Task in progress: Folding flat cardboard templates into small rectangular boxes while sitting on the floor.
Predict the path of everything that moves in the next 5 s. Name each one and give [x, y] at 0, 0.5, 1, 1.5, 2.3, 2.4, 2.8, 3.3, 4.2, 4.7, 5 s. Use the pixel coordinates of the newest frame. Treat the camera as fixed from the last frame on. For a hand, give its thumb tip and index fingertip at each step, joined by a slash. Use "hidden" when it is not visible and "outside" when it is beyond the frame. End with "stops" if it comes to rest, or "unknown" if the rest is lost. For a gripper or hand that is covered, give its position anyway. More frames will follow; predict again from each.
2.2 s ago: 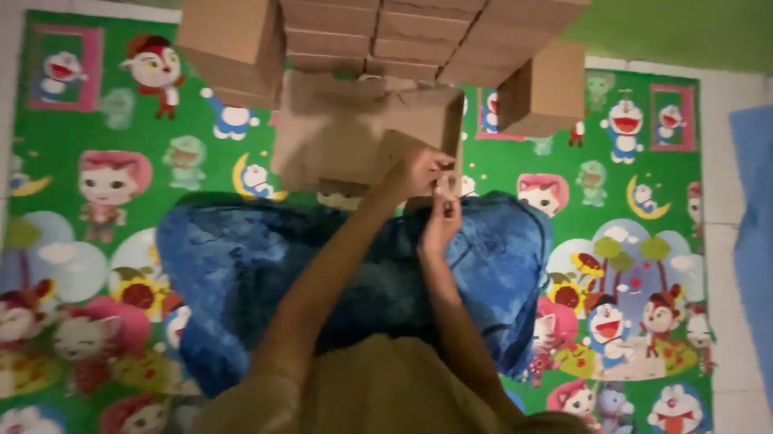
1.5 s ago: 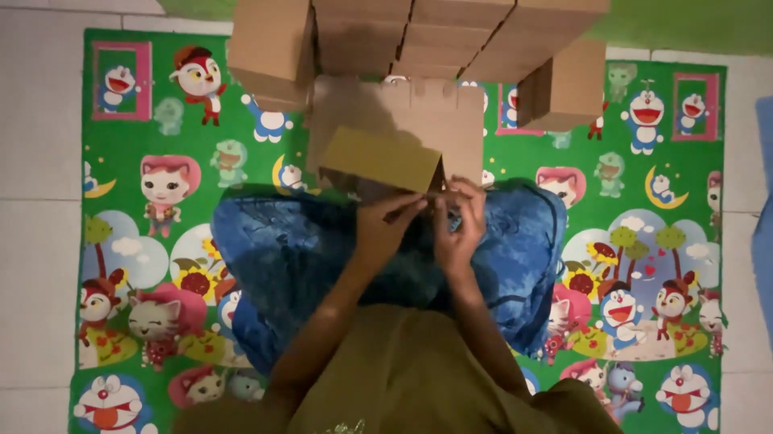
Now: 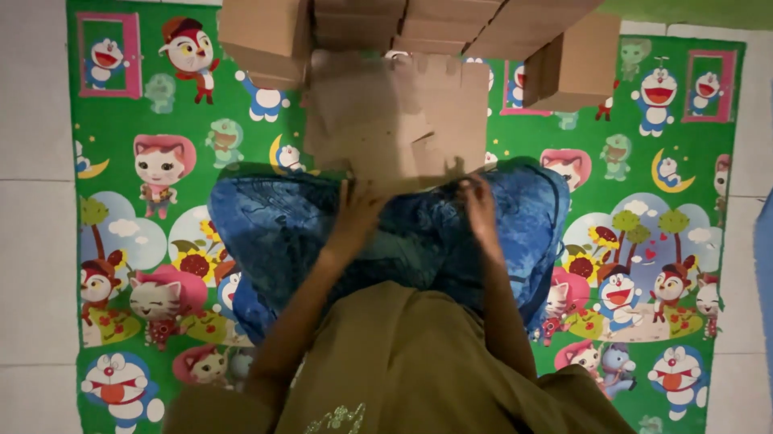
brown cardboard box template: [377, 135] [354, 138] [357, 133] [377, 136] [380, 139] [382, 136] [380, 140] [380, 129] [368, 120] [381, 147] [384, 143]
left hand: [372, 222]/[387, 198] [432, 197]/[423, 190] [393, 177]/[385, 193] [409, 194]/[405, 194] [415, 198]/[411, 193] [418, 198]/[414, 192] [414, 191]/[414, 188] [395, 189]/[391, 179] [431, 128]/[412, 105] [415, 167]/[416, 159] [427, 172]/[426, 161]
right hand: [466, 180]/[471, 173] [435, 181]/[436, 182] [432, 188]/[433, 188] [421, 190]/[422, 191] [422, 197]/[424, 194] [425, 197]/[426, 193] [429, 198]/[429, 193] [413, 195]/[422, 191] [422, 171]/[423, 166] [433, 164]/[434, 159] [434, 162]/[435, 158]

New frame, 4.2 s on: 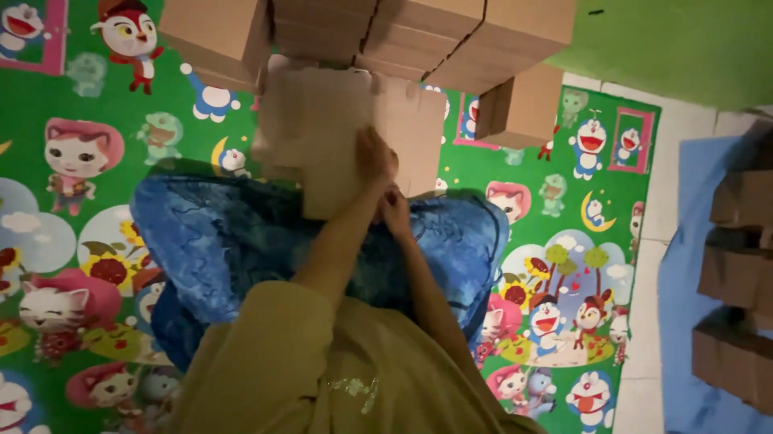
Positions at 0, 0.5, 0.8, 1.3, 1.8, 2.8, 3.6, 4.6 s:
brown cardboard box template: [332, 139] [343, 166] [346, 164] [349, 167] [354, 170] [356, 179] [362, 170] [368, 175]
left hand: [393, 153]/[376, 130] [375, 190]/[377, 182] [386, 195]/[386, 184] [395, 192]/[386, 180] [396, 197]/[387, 183] [384, 197]/[382, 193] [392, 229]/[388, 222] [332, 261]/[333, 239]
right hand: [382, 194]/[383, 188] [392, 188]/[394, 183] [394, 186]/[394, 182] [392, 195]/[391, 197] [391, 192]/[393, 193] [392, 202]/[395, 203] [397, 202]/[396, 187] [408, 151]/[396, 113]

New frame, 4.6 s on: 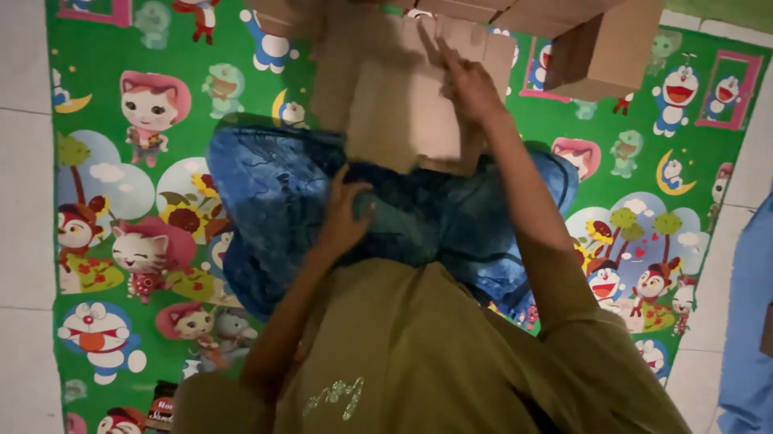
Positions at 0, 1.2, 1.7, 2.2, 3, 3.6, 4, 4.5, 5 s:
brown cardboard box template: [408, 118] [408, 117] [400, 108] [401, 105] [404, 96] [404, 96] [405, 90] stops
left hand: [371, 210]/[372, 187] [415, 152]/[407, 148] [414, 144]/[414, 141] [418, 149]/[423, 143] [421, 131]/[412, 108] [379, 143]/[367, 123] [365, 138]/[367, 112] [375, 100]/[377, 88] [373, 112]/[377, 108]
right hand: [453, 91]/[443, 45] [439, 153]/[440, 156] [419, 148]/[421, 148] [417, 152]/[420, 149] [440, 160]/[448, 157] [446, 137]/[462, 132] [439, 141]/[442, 129] [439, 132]/[449, 110] [458, 105]/[453, 95]

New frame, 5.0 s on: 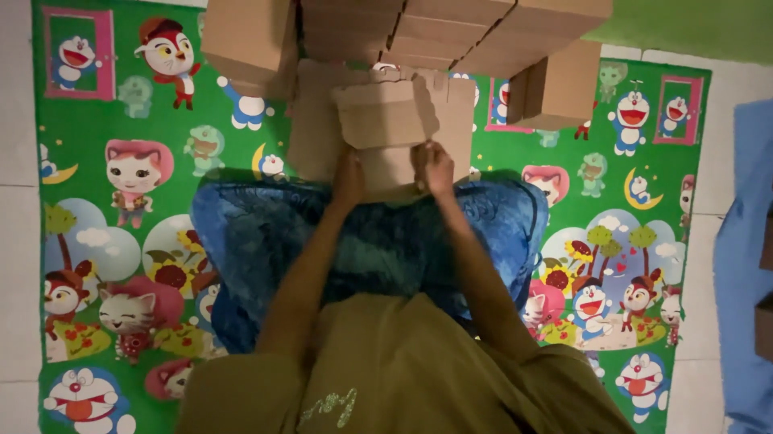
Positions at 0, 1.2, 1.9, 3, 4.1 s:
brown cardboard box template: [386, 139] [380, 190] [375, 196] [400, 176] [374, 142]
left hand: [357, 161]/[360, 157] [403, 201]/[396, 193] [408, 203]/[398, 195] [405, 202]/[390, 172] [387, 210]/[370, 185]
right hand: [436, 148]/[431, 139] [435, 195]/[432, 189] [416, 197]/[416, 195] [450, 149]/[446, 135] [404, 205]/[397, 202]

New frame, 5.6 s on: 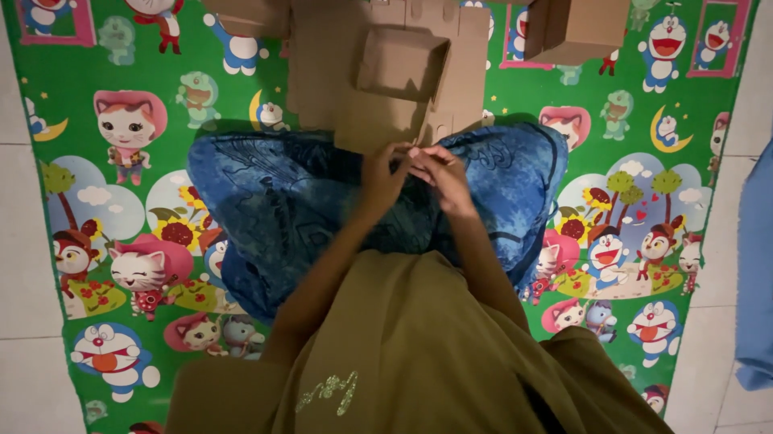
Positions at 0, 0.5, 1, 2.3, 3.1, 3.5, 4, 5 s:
brown cardboard box template: [391, 94] [387, 98] [388, 85] [400, 76] [401, 83] [398, 80] [400, 83] [406, 91]
left hand: [411, 154]/[410, 149] [400, 163]/[402, 167] [373, 150]/[376, 138] [367, 122]/[370, 126] [363, 109]/[362, 91] [362, 110]/[359, 89] [371, 99]/[363, 89] [369, 103]/[367, 70]
right hand: [415, 150]/[418, 150] [426, 148]/[417, 145] [448, 105]/[449, 77] [424, 114]/[430, 105] [428, 114]/[437, 92] [439, 106]/[438, 85] [438, 103]/[438, 89] [448, 102]/[444, 64]

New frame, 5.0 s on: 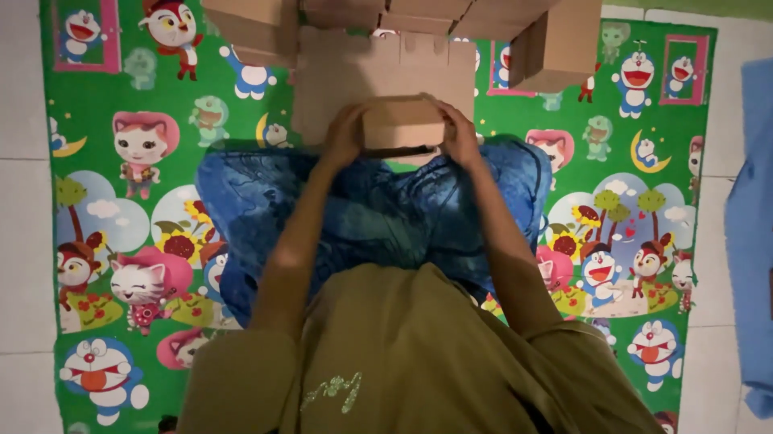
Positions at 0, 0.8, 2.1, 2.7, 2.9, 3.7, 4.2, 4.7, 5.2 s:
brown cardboard box template: [401, 125] [396, 129] [398, 110] [396, 124] [395, 121] [397, 124] [482, 122] [595, 30] [595, 25]
left hand: [366, 137]/[366, 108] [364, 127]/[352, 112] [359, 96]/[363, 72] [367, 141]/[355, 131] [369, 141]/[364, 139] [365, 133]/[363, 131] [374, 152]/[374, 139] [358, 162]/[363, 155] [356, 157]/[361, 152]
right hand: [440, 135]/[435, 101] [434, 140]/[439, 123] [449, 109]/[447, 87] [436, 136]/[436, 135] [425, 141]/[431, 139] [423, 143]/[427, 141] [517, 149]/[530, 127] [595, 45]/[618, 73] [597, 41]/[621, 66]

